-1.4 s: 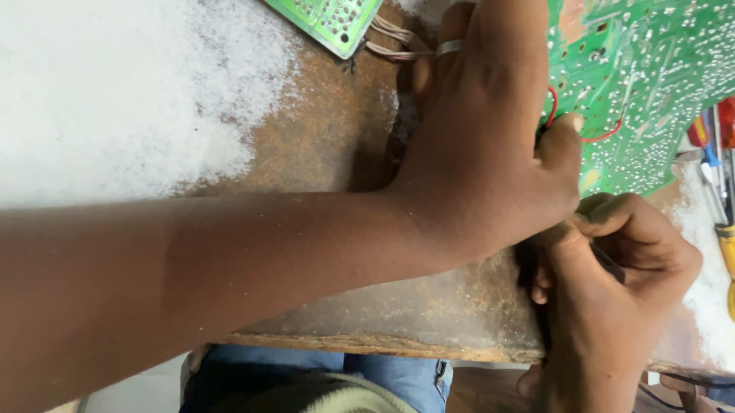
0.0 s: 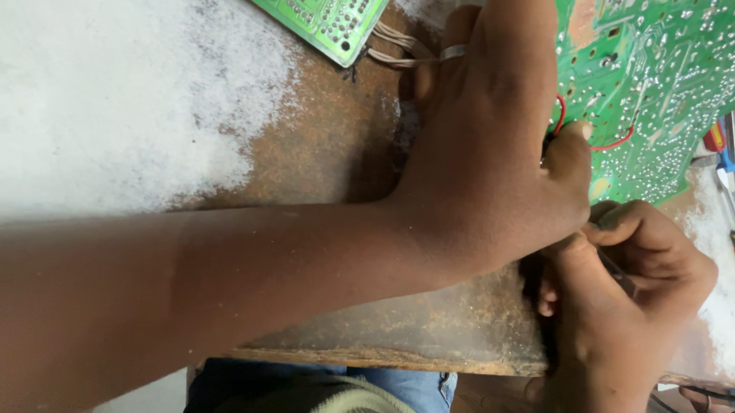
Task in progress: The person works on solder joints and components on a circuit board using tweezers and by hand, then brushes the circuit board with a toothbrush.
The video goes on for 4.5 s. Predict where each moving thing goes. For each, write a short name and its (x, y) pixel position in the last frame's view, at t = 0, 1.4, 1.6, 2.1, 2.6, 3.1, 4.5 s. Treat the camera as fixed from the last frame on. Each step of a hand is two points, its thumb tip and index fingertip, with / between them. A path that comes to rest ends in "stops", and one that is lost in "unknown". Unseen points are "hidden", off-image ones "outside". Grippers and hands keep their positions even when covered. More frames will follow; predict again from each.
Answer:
large green circuit board: (660, 57) (664, 47) (659, 49) (656, 43) (640, 55) (635, 43) (649, 51)
metal tweezers: (617, 273) (621, 270) (622, 271) (622, 268) (617, 268) (614, 258) (618, 259)
left hand: (561, 132)/outside (566, 127)/outside (559, 126)/outside (564, 123)/outside (557, 127)/outside (549, 124)/(540, 5) (557, 124)/(554, 3)
right hand: (562, 221)/(578, 253) (570, 222)/(578, 241) (570, 226)/(576, 245) (571, 214)/(579, 243) (566, 228)/(577, 244) (565, 218)/(577, 234) (577, 210)/(586, 233)

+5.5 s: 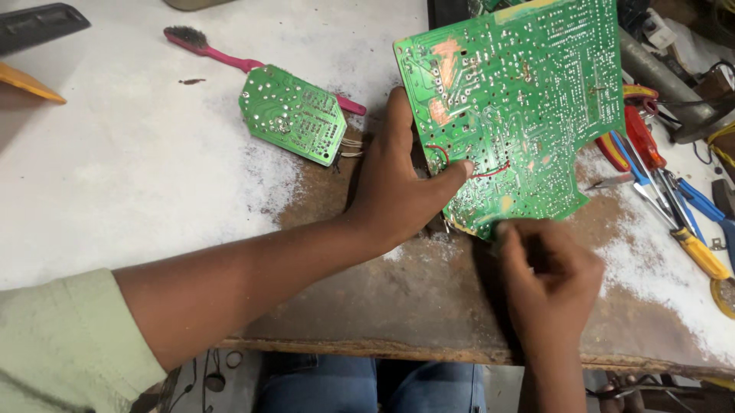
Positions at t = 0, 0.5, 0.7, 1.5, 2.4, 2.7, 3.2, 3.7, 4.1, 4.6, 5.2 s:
large green circuit board: (523, 115) (516, 118) (515, 116) (485, 114) (473, 118) stops
left hand: (466, 164)/(435, 101) (460, 169)/(434, 103) (459, 168)/(435, 103) (456, 172)/(427, 127) (451, 173)/(410, 117) (453, 176)/(416, 126) (452, 175)/(418, 126) (454, 171)/(421, 123) (453, 173)/(415, 118) (453, 172)/(418, 119) (453, 174)/(419, 126)
right hand: (506, 229)/(507, 229) (499, 229)/(504, 223) (486, 235)/(492, 227) (490, 239)/(492, 235) (491, 240)/(492, 241) (494, 240)/(497, 233) (492, 240)/(495, 235) (494, 242)/(494, 239) (487, 242)/(484, 241) (492, 235)/(494, 235) (493, 240)/(492, 237)

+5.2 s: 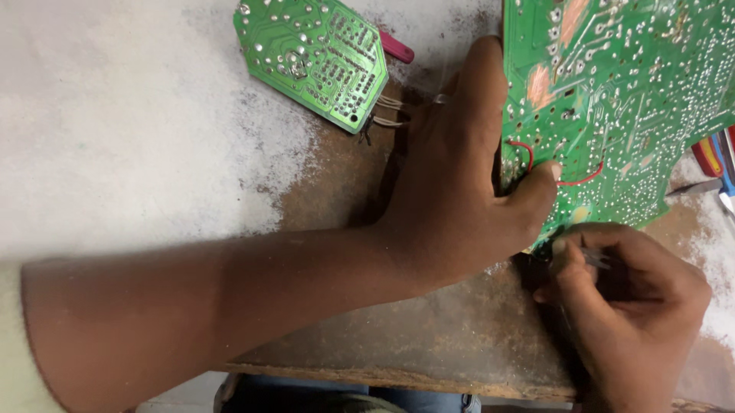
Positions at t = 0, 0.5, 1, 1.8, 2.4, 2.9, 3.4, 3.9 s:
large green circuit board: (620, 83) (617, 86) (608, 90) (595, 92) (591, 92) (607, 93) (629, 85) (660, 82)
metal tweezers: (594, 257) (600, 252) (588, 253) (581, 249) (578, 249) (572, 253) (583, 252) (578, 260)
left hand: (547, 167)/(515, 84) (545, 171)/(511, 67) (541, 170)/(494, 50) (532, 169)/(483, 43) (534, 167)/(483, 46) (532, 166)/(488, 37) (547, 163)/(517, 75) (557, 168)/(534, 76)
right hand: (563, 253)/(562, 247) (570, 243)/(569, 241) (560, 250)/(557, 245) (551, 245)/(551, 243) (551, 244)/(548, 243) (541, 252)/(540, 253) (553, 246)/(552, 248) (546, 253)/(544, 257)

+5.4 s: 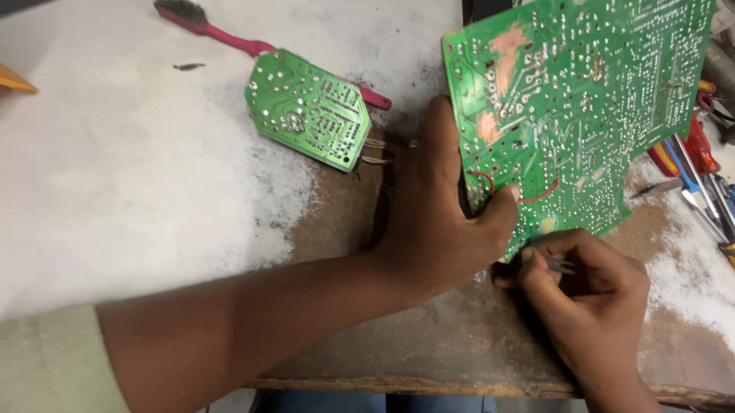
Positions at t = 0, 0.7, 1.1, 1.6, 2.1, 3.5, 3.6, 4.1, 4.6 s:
large green circuit board: (568, 115) (574, 113) (585, 94) (574, 158) (627, 125) (615, 145) (614, 143) stops
pink toothbrush: (260, 48) (260, 48) (260, 48) (260, 48) (261, 23) (580, 314) (603, 297) (603, 300) (565, 313)
left hand: (507, 188)/(472, 123) (514, 193)/(480, 115) (520, 186)/(478, 126) (509, 191)/(468, 107) (524, 205)/(480, 102) (526, 200)/(505, 113) (526, 203)/(507, 118) (528, 203)/(509, 118) (534, 203)/(512, 114)
right hand: (531, 257)/(529, 257) (564, 253)/(561, 251) (648, 225)/(663, 190) (357, 42)/(350, 28) (346, 59)/(344, 48) (569, 360)/(579, 371) (619, 348)/(615, 358) (600, 360)/(604, 362) (556, 366)/(563, 361)

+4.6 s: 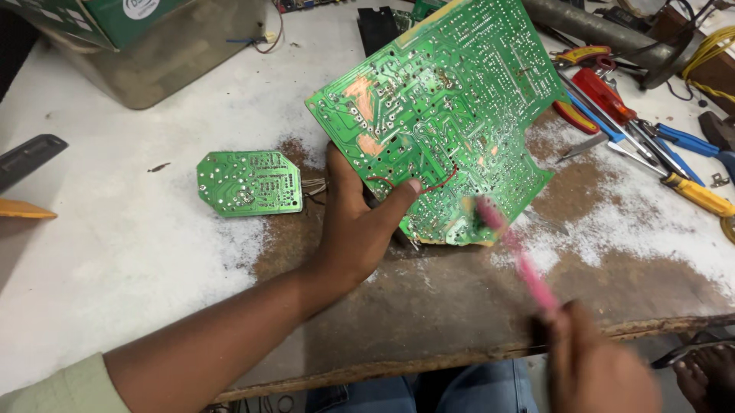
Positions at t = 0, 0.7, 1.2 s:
pink toothbrush: (531, 275) (545, 268) (523, 263)
left hand: (415, 186)/(372, 128) (414, 187)/(375, 134) (423, 191)/(377, 143)
right hand: (542, 329)/(555, 323) (556, 314)/(560, 327) (548, 297)/(556, 290)

